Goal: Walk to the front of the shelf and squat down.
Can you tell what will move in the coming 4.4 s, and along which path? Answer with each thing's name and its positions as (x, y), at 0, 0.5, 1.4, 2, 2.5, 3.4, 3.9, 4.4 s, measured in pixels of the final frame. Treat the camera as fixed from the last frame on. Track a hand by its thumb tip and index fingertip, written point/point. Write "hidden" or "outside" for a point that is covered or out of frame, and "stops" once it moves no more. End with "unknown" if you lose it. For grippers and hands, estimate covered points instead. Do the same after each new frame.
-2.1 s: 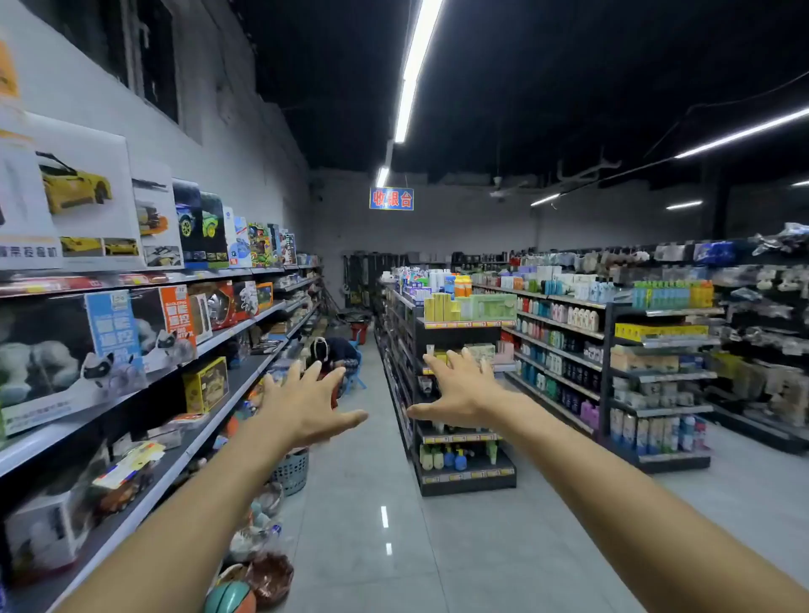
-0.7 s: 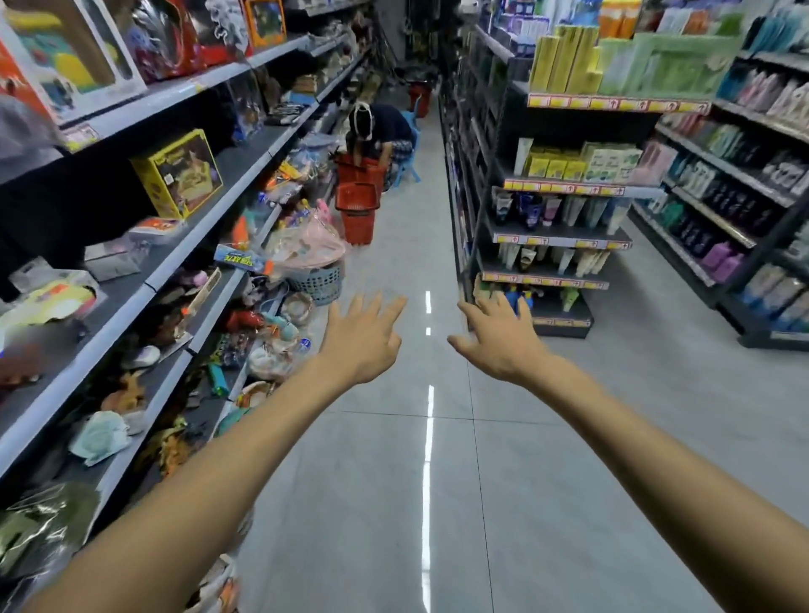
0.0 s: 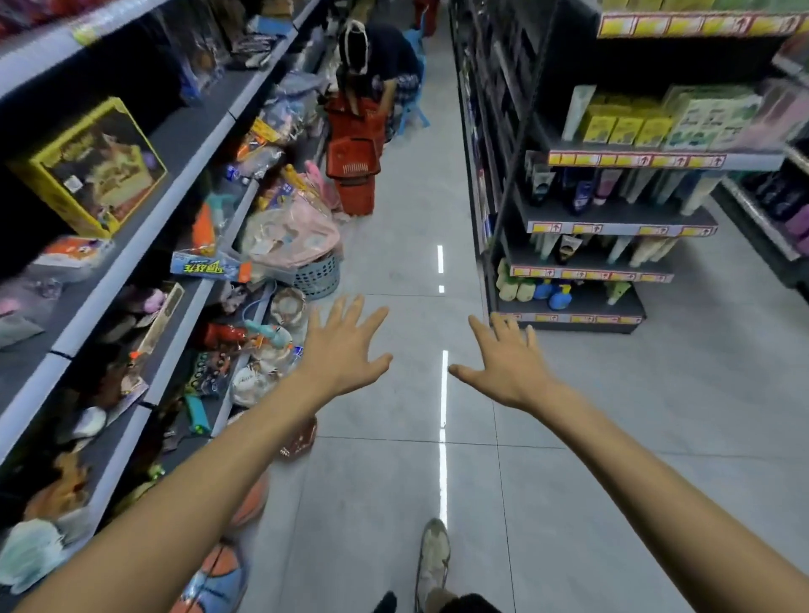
left hand: (391, 352)/(383, 302) (357, 243)/(351, 220) (372, 119)/(371, 115) (392, 79)/(389, 74) (393, 51)/(391, 46) (417, 10)/(413, 16) outside outside
right hand: (451, 362)/(475, 313) (407, 244)/(419, 215) (407, 134)/(420, 118) (422, 81)/(432, 69) (424, 55)/(432, 47) (439, 11)/(444, 6) outside outside

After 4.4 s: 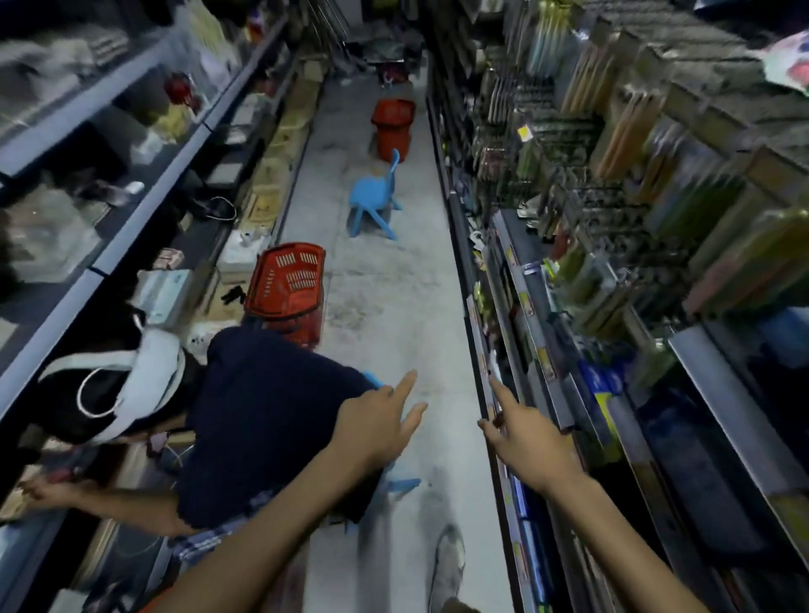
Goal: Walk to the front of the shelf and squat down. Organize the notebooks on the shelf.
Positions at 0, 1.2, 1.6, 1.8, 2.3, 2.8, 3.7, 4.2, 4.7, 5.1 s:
left hand: (424, 401)/(416, 364) (352, 174)/(340, 179) (328, 149)/(313, 157) (317, 137)/(300, 148) (286, 115)/(273, 127) (261, 103)/(252, 114) (278, 92)/(268, 107) (267, 105)/(253, 105) (256, 131)/(245, 122) (250, 128)/(243, 122)
right hand: (481, 416)/(494, 371) (390, 160)/(390, 149) (357, 129)/(354, 122) (343, 119)/(338, 115) (302, 105)/(294, 102) (275, 93)/(267, 92) (279, 82)/(271, 90) (270, 102)/(258, 99) (259, 120)/(250, 116) (254, 118)/(249, 113)

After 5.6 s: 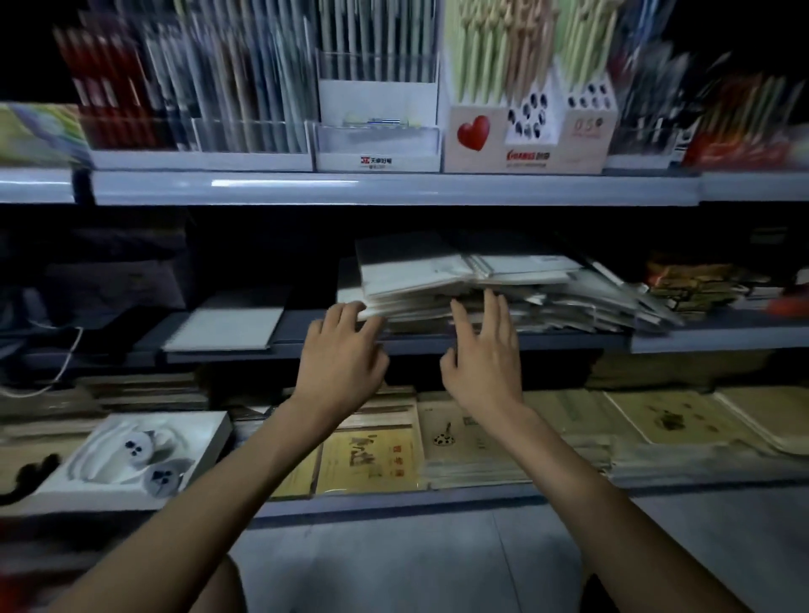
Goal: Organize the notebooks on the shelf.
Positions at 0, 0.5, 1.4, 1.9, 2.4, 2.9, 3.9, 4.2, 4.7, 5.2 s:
white spiral notebook with label: (411, 263) (411, 263) (411, 263) (411, 263) (411, 263) (411, 263) (410, 270) (402, 276) (356, 303) (275, 303)
left hand: (377, 350)/(374, 324) (351, 395)/(349, 365) (343, 369)/(343, 338) (342, 382)/(348, 344) (344, 372)/(346, 348) (348, 343)/(347, 342) (376, 305)/(372, 286) (355, 301)/(354, 294) (300, 334)/(300, 321) (208, 331)/(203, 310)
right hand: (454, 350)/(462, 301) (434, 367)/(435, 366) (440, 350)/(436, 353) (397, 319)/(391, 319) (403, 327)/(391, 309) (417, 316)/(418, 303) (435, 320)/(432, 283) (420, 323)/(416, 293) (390, 309)/(382, 305) (302, 316)/(298, 303)

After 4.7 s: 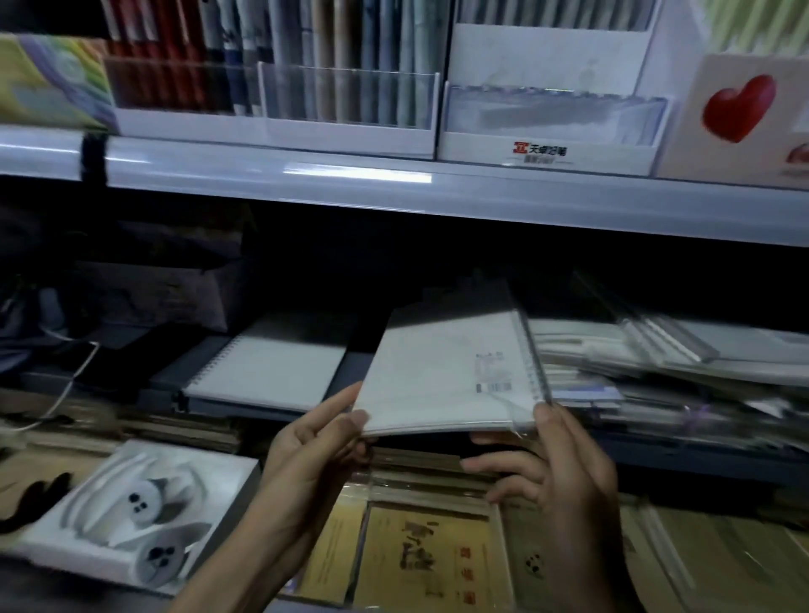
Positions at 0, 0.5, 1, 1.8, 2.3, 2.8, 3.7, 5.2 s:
white spiral notebook with label: (453, 364) (338, 342) (298, 359) (274, 365) (274, 365) (274, 365) (274, 365) hidden
white spiral notebook with barcode: (720, 339) (720, 339) (720, 339) (720, 339) (720, 339) (706, 335) (561, 353) (292, 349)
left hand: (375, 422)/(373, 389) (238, 391)/(238, 352) (215, 391)/(212, 384) (490, 439)/(491, 399) (710, 405)/(727, 341) (692, 374)/(704, 348) (452, 375)/(432, 327) (241, 388)/(236, 367)
right hand: (535, 405)/(515, 391) (379, 385)/(374, 360) (334, 382)/(352, 366) (571, 410)/(574, 379) (755, 432)/(765, 395) (774, 429)/(785, 395) (637, 440)/(628, 384) (303, 384)/(324, 358)

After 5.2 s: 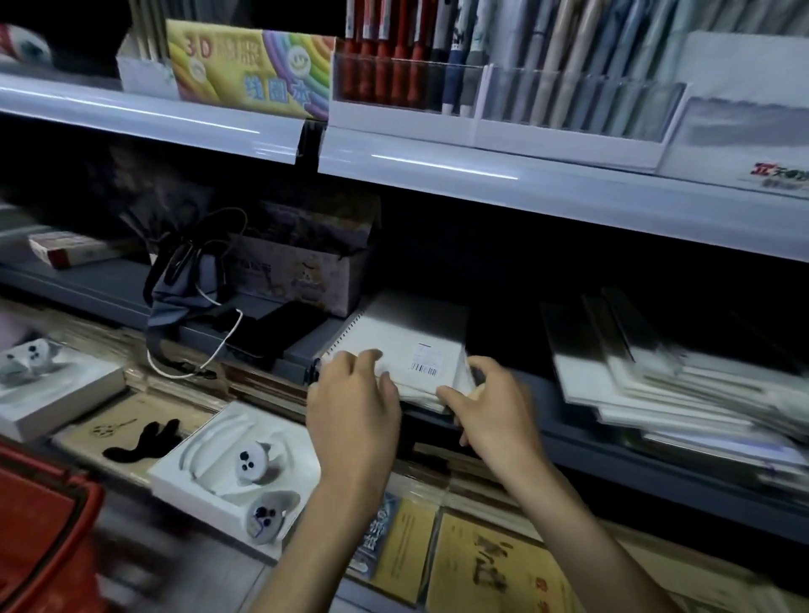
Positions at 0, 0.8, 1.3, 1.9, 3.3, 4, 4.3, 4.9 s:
plastic-wrapped white spiral notebook: (746, 373) (746, 373) outside (793, 383) (547, 385) (420, 349) (415, 348) (384, 347)
left hand: (381, 376)/(375, 355) (774, 492)/outside outside outside (527, 470)/(501, 426) (374, 364)/(351, 352) (355, 374)/(350, 371) (540, 473)/(520, 494)
right hand: (438, 383)/(457, 360) outside outside outside (657, 491)/(656, 425) (452, 370)/(469, 396) (461, 390)/(494, 357) (643, 492)/(642, 448)

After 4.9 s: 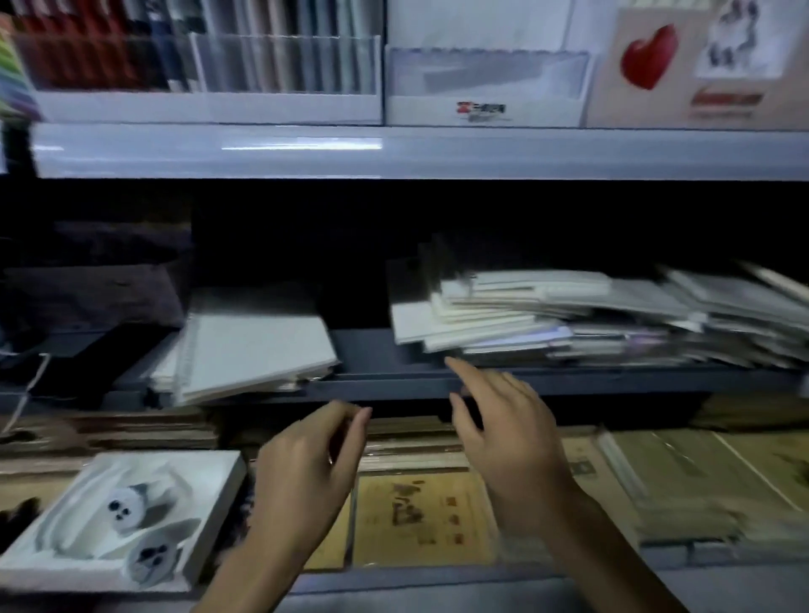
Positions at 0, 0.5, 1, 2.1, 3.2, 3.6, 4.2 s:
plastic-wrapped lined spiral notebook: (733, 293) (733, 293) (733, 293) outside (710, 350) (497, 350) (297, 319)
left hand: (364, 412)/(358, 435) (537, 422)/(535, 405) (764, 379)/outside outside (625, 420)/(644, 429) (431, 452)/(432, 450) (210, 387)/(214, 402)
right hand: (462, 397)/(458, 362) (601, 382)/(605, 421) (804, 405)/(792, 405) outside (771, 484)/(764, 414) (568, 468)/(564, 396) (351, 398)/(352, 343)

